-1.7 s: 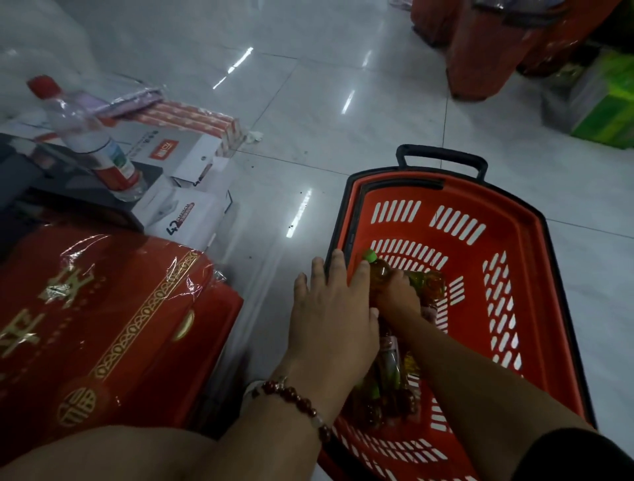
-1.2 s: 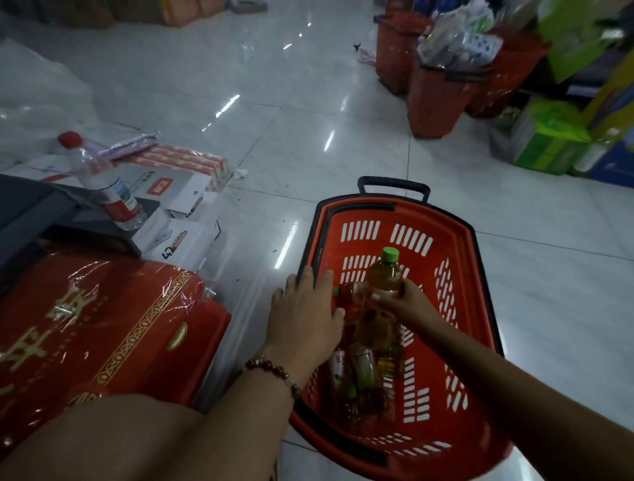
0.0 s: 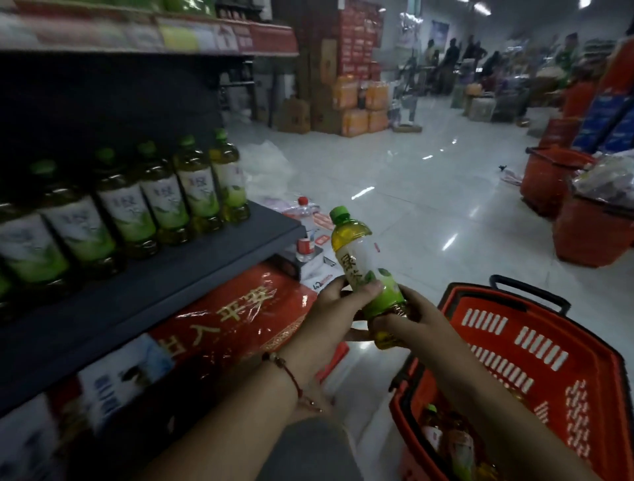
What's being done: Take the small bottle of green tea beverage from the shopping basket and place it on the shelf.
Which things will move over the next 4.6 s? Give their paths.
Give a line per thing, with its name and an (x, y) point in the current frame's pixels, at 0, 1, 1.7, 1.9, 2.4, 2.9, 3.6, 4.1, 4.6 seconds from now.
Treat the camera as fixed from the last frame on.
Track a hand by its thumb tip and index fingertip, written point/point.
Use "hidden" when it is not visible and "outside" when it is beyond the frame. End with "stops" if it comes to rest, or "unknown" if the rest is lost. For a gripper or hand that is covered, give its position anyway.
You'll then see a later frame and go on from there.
small green tea bottle: (368, 277) outside outside outside outside stops
left hand: (378, 285)/(376, 278) outside outside outside outside (116, 371)/(83, 314) (495, 375)/(479, 327) (476, 394)/(468, 351) (460, 385)/(460, 350)
right hand: (374, 321)/(373, 287) outside outside outside outside (160, 347)/(159, 285) (482, 375)/(497, 342) (454, 442)/(462, 442) (442, 455)/(458, 452)

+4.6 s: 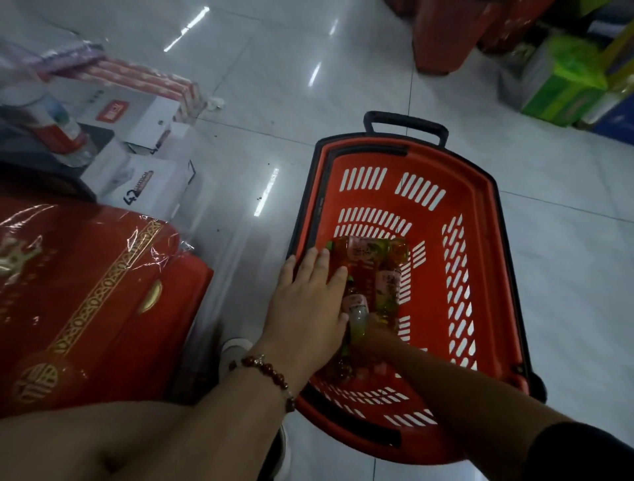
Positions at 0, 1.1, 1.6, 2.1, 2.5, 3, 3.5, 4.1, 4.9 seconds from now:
small green tea bottle: (357, 319) (290, 282) (4, 420) hidden hidden hidden hidden hidden hidden
left hand: (356, 301)/(349, 251) (331, 308)/(303, 264) (85, 411)/(57, 340) unknown
right hand: (345, 342)/(358, 325) (324, 348)/(286, 286) outside/(3, 438) unknown

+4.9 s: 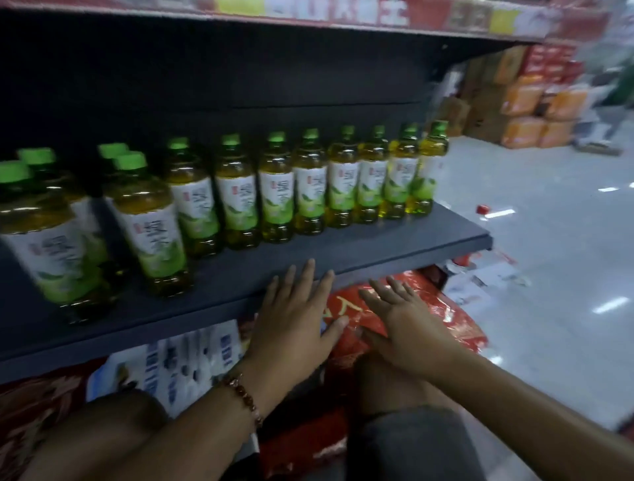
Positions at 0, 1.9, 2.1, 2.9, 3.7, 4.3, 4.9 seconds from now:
small green tea bottle: hidden outside outside outside outside (478, 260) (296, 236)
left hand: (347, 311)/(329, 261) outside outside outside outside (478, 282)/(464, 253) (307, 265)/(295, 229)
right hand: (356, 323)/(356, 278) outside outside outside outside (475, 306)/(484, 266) (306, 285)/(305, 246)

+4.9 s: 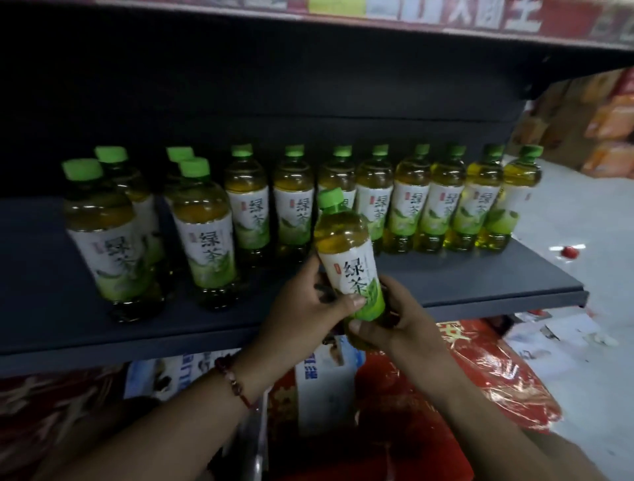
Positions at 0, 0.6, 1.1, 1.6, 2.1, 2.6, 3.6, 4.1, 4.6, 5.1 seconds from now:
small green tea bottle: (351, 268) (281, 232) (272, 226) (266, 231) stops
left hand: (358, 301)/(349, 257) (285, 268)/(247, 206) (284, 272)/(241, 214) (398, 325)/(388, 263) outside outside outside outside outside outside
right hand: (354, 324)/(358, 278) (270, 285)/(279, 242) (267, 278)/(266, 237) (397, 338)/(405, 277) outside outside outside outside outside outside

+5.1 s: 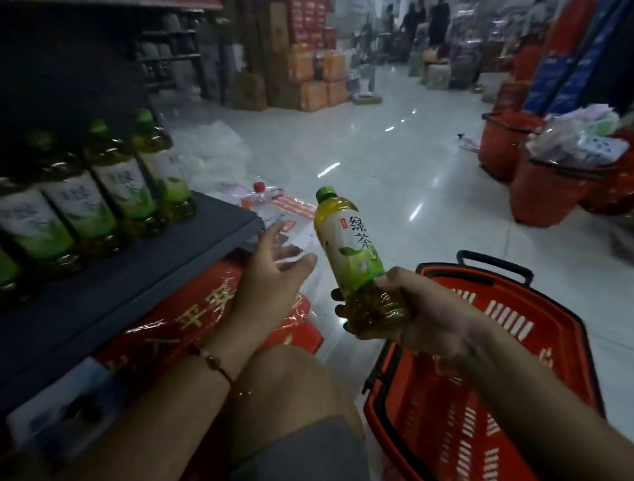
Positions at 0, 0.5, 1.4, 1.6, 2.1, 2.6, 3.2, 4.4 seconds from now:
small green tea bottle: (355, 260) (63, 303) outside outside outside outside outside outside
left hand: (315, 251)/(292, 219) (103, 298)/(122, 285) outside outside outside outside (202, 343)/(175, 285) (454, 358)/(448, 318)
right hand: (378, 295)/(337, 289) (113, 350)/(105, 309) outside outside outside outside (221, 339)/(221, 285) (446, 388)/(458, 354)

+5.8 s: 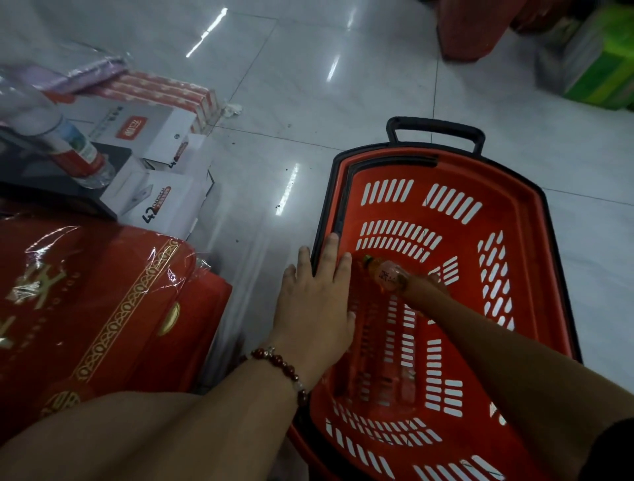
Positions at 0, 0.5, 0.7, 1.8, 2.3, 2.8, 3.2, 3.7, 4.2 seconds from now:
small green tea bottle: (392, 278) (425, 306) (444, 314) hidden hidden hidden hidden hidden hidden
left hand: (358, 303)/(349, 240) (375, 310)/(363, 246) (390, 310)/(365, 251) unknown
right hand: (395, 287)/(405, 290) (411, 309)/(410, 317) (426, 311)/(418, 320) unknown

